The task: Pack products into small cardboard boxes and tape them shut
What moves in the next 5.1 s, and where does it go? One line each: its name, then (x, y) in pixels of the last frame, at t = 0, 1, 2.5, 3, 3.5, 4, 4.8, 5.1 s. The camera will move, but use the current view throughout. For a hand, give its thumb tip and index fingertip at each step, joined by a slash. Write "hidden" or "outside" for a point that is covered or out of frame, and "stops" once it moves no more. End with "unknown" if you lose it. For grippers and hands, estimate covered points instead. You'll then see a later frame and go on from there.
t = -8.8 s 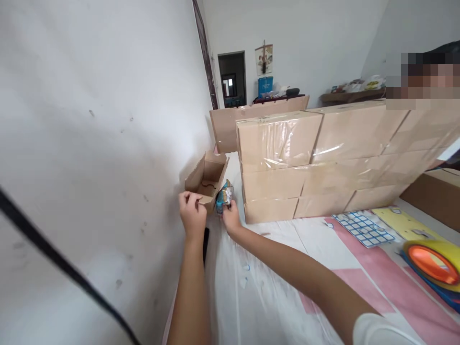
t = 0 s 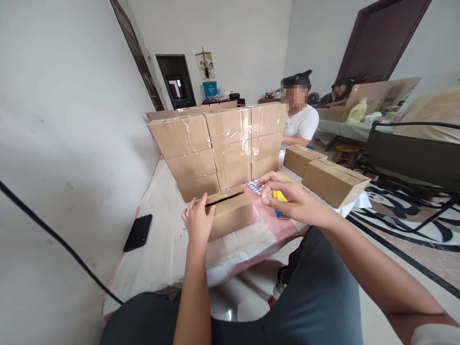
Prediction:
small brown cardboard box: (226, 213) (226, 212) (215, 214) stops
left hand: (211, 206)/(207, 196) (214, 214)/(224, 210) (231, 214)/(236, 212) stops
right hand: (261, 200)/(262, 205) (229, 185)/(233, 174) (290, 181)/(286, 177) (288, 188)/(287, 189) (287, 190)/(286, 191) (289, 190)/(286, 191) (289, 184)/(287, 183) (289, 185)/(288, 182)

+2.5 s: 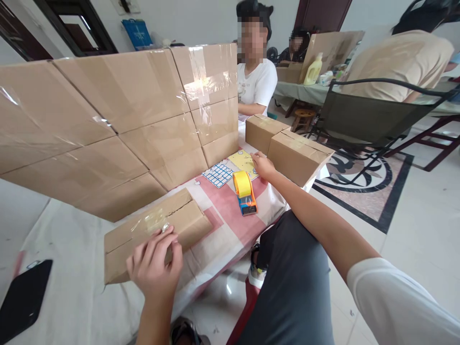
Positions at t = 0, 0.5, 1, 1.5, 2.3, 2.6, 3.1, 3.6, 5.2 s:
small brown cardboard box: (157, 233) (154, 234) (154, 234) (153, 235) (152, 236) (152, 234) (147, 241) (147, 236) (148, 234)
small white label sticker: hidden hidden hidden hidden hidden hidden (241, 151) (196, 208) (188, 215)
left hand: (171, 239)/(177, 237) (170, 240)/(176, 237) (170, 239)/(176, 236) (173, 238)/(174, 233) (172, 239)/(174, 234) (172, 238)/(174, 233) (160, 243)/(163, 237) (151, 248)/(155, 247) (152, 249)/(156, 247)
right hand: (254, 161)/(250, 157) (253, 170)/(252, 170) (252, 172)/(251, 173) (254, 173)/(251, 173) (254, 165)/(251, 164) (253, 166)/(253, 163) (240, 154)/(240, 158) (198, 208)/(199, 213) (193, 220)/(183, 214)

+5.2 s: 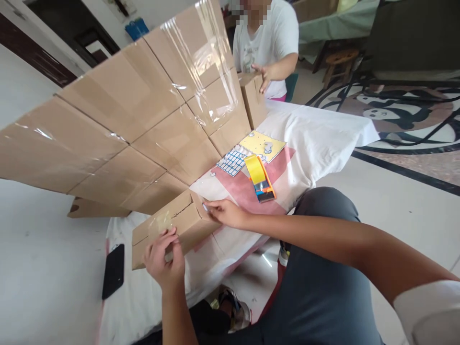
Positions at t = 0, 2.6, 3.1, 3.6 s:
small brown cardboard box: (175, 226) (296, 113) (292, 114) (292, 114)
small brown cardboard box: (93, 208) (93, 208) (93, 208) (55, 214)
left hand: (175, 241)/(178, 239) (156, 227)/(155, 223) (91, 221)/(83, 220) (49, 211)/(63, 216)
right hand: (210, 212)/(201, 207) (302, 121)/(322, 97) unknown

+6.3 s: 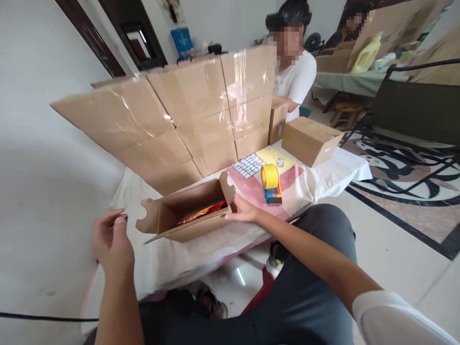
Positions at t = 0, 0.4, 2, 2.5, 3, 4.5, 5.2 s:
tape dispenser with yellow roll: (271, 183) (271, 183) (271, 183) (271, 183) (271, 183) (266, 192) (265, 183)
small brown cardboard box: (190, 211) (185, 214) (196, 215) (207, 212) (195, 217) (228, 218) (228, 218)
red snack packet: (203, 213) (208, 223) hidden hidden hidden hidden hidden
left hand: (130, 214)/(129, 204) (156, 228)/(155, 229) unknown
right hand: (222, 217)/(218, 187) (225, 198)/(212, 180) (215, 202)/(221, 167) (216, 205)/(212, 197) (261, 170)/(263, 160) (271, 180)/(263, 179) (284, 165)/(264, 178)

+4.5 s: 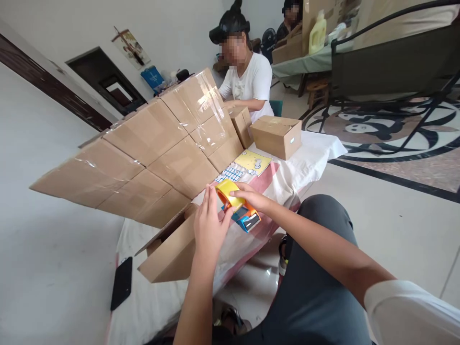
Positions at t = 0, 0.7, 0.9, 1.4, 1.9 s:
tape dispenser with yellow roll: (237, 203) (232, 197) (235, 196) (242, 186) hidden
left hand: (233, 209)/(215, 187) (232, 212)/(232, 209) (237, 210)/(238, 210) (246, 215)/(249, 225) (226, 250)/(226, 255)
right hand: (229, 194)/(226, 193) (231, 178)/(223, 194) (236, 175)/(234, 191) (247, 164)/(247, 175) unknown

